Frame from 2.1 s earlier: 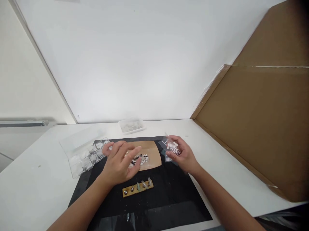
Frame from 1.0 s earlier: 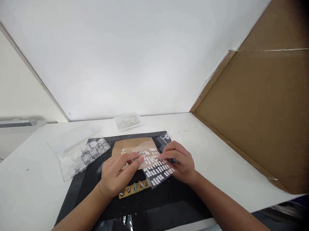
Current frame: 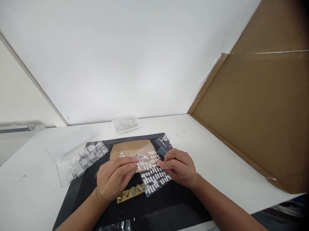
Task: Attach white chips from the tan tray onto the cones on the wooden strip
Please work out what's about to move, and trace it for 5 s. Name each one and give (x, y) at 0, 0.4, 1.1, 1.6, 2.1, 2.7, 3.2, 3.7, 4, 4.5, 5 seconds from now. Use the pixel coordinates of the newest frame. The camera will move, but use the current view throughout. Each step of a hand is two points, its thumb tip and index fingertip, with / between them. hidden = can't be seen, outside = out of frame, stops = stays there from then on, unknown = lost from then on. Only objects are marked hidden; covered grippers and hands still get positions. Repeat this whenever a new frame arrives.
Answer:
clear sheet of white adhesive tabs: (153, 170) (153, 168) (154, 167) (152, 164) (158, 170) (151, 169) (154, 175) (168, 174) (171, 169) (178, 169) (180, 171)
left hand: (135, 165)/(137, 164) (134, 164)/(138, 164) (134, 165)/(137, 165) (133, 164)/(137, 164) (139, 166)/(143, 166) (148, 169)/(149, 169) (147, 171)/(150, 168) (153, 171)/(157, 169) (163, 165)/(165, 165) (162, 161)/(157, 165) (127, 162)/(128, 161)
right hand: (161, 161)/(161, 166) (163, 158)/(160, 161) (164, 155)/(162, 155) (164, 152)/(161, 151) (165, 157)/(159, 161) (153, 170)/(151, 164) (155, 169)/(153, 167) (164, 158)/(162, 158) (172, 148)/(171, 147) (176, 145)/(175, 144) (165, 150)/(163, 151)

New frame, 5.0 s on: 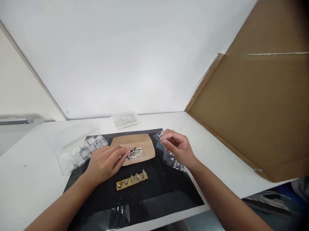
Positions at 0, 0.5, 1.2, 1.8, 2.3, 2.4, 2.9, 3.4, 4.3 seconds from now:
left hand: (127, 152)/(128, 151) (110, 146)/(101, 131) (118, 147)/(102, 127) (117, 148)/(105, 127) (117, 147)/(111, 127) (117, 148)/(113, 128) (117, 148)/(115, 130) (117, 147)/(117, 132) (117, 147)/(115, 133)
right hand: (163, 141)/(161, 141) (162, 130)/(154, 125) (170, 166)/(163, 138) (173, 170)/(163, 140) (171, 168)/(161, 143) (171, 165)/(164, 143) (177, 173)/(168, 138) (175, 176)/(161, 141) (172, 174)/(158, 147)

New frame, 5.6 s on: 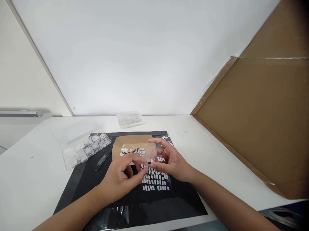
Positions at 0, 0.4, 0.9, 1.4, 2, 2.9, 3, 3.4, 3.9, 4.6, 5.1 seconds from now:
clear sheet of white adhesive tabs: (156, 173) (158, 176) (158, 174) (159, 175) (158, 175) (159, 175) (159, 175) (159, 173) (159, 173) (152, 164) (148, 166)
left hand: (145, 169)/(147, 164) (145, 172)/(145, 165) (145, 170)/(146, 165) (143, 168)/(146, 166) (141, 162)/(143, 163) (145, 170)/(146, 168) (146, 171)/(146, 169) (145, 171)/(147, 168) (145, 172)/(148, 168) (142, 165)/(141, 162) (143, 166)/(141, 157)
right hand: (151, 167)/(149, 142) (152, 164)/(150, 146) (153, 163)/(151, 147) (153, 162)/(152, 147) (153, 162)/(151, 148) (153, 164)/(151, 148) (153, 164)/(151, 148) (153, 164)/(152, 148) (152, 163)/(152, 148) (156, 155)/(152, 145) (153, 163)/(151, 149)

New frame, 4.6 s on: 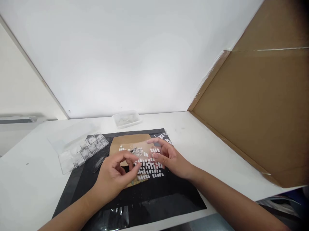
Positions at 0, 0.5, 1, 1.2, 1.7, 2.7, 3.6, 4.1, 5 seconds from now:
clear sheet of white adhesive tabs: (148, 163) (144, 165) (144, 163) (142, 161) (143, 160) (138, 158) (143, 154) (146, 147) (141, 147)
left hand: (139, 164)/(138, 162) (140, 166)/(138, 156) (139, 165)/(138, 157) (138, 163)/(136, 157) (138, 163)/(136, 156) (135, 161)/(133, 154) (137, 162)/(130, 148) (136, 162)/(133, 155) (135, 158)/(134, 159)
right hand: (152, 154)/(148, 144) (149, 161)/(148, 148) (151, 164)/(149, 149) (152, 163)/(149, 148) (151, 155)/(150, 151) (150, 160)/(152, 160) (155, 151)/(156, 153) (158, 145)/(159, 146) (153, 151)/(158, 149)

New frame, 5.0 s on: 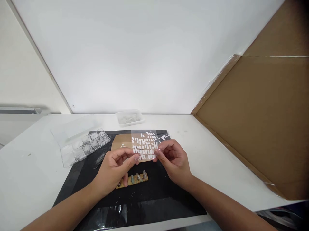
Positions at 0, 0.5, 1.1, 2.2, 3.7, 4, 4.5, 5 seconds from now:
clear sheet of white adhesive tabs: (144, 146) (142, 146) (145, 147) (137, 143) (146, 146) (163, 141) (174, 161) (174, 161)
left hand: (138, 156)/(136, 157) (142, 158)/(140, 167) (138, 156)/(138, 161) (139, 157)/(140, 160) (141, 154)/(138, 153) (163, 144)/(156, 137) (157, 142)/(156, 140) (123, 185)/(126, 171)
right hand: (156, 151)/(161, 149) (156, 151)/(162, 139) (156, 155)/(159, 145) (144, 156)/(143, 153) (160, 144)/(159, 147) (188, 129)/(186, 133) (184, 130)/(181, 133) (137, 174)/(142, 178)

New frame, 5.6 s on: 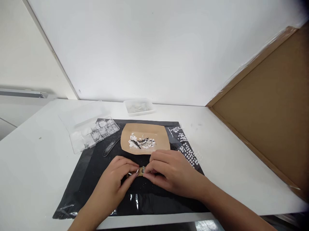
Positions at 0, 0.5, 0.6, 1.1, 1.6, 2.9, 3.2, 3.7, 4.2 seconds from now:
clear sheet of white adhesive tabs: (188, 155) (188, 155) (188, 155) (188, 155) (188, 155) (188, 155) (188, 155) (188, 155) (192, 180)
left hand: (137, 173)/(141, 172) (136, 172)/(139, 174) (136, 173)/(139, 174) (136, 173)/(139, 173) (136, 172)/(139, 173) (136, 173)/(139, 174) (135, 173)/(138, 173) (130, 172)/(126, 160) (130, 174)/(128, 164)
right hand: (147, 171)/(151, 174) (144, 174)/(148, 176) (142, 174)/(146, 176) (142, 172)/(147, 180) (142, 169)/(147, 177) (137, 182)/(143, 182) (188, 168)/(175, 158) (197, 196)/(194, 174) (209, 219)/(208, 199)

